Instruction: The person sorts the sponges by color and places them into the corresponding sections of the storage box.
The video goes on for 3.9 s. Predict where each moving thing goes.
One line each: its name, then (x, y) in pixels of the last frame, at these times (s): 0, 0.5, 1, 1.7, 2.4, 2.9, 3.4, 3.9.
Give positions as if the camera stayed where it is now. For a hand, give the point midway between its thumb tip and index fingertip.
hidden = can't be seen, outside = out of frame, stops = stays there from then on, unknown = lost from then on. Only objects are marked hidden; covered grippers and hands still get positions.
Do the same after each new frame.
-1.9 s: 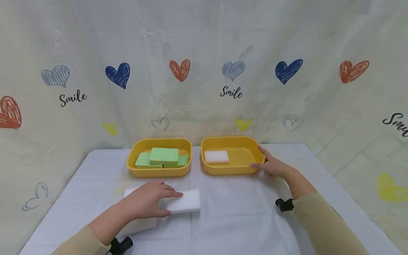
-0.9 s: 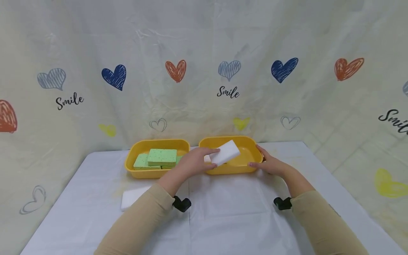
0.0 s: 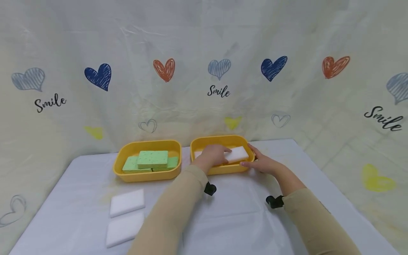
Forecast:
left hand: (236, 157) (236, 157) (235, 153) (220, 149) (186, 164) (150, 183) (130, 203) (124, 209)

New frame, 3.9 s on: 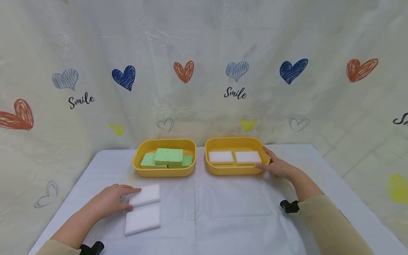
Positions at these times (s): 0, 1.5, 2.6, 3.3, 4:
white sponge: (144, 195) (190, 163) (223, 151) stops
left hand: (141, 202) (187, 168) (221, 152) (219, 150) (206, 155)

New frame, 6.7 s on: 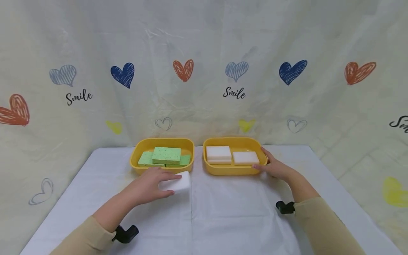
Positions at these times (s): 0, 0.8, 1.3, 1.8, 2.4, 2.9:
white sponge: (175, 183) (232, 149) (247, 149) stops
left hand: (182, 187) (239, 152) (254, 151) (254, 152) (255, 151) (252, 150)

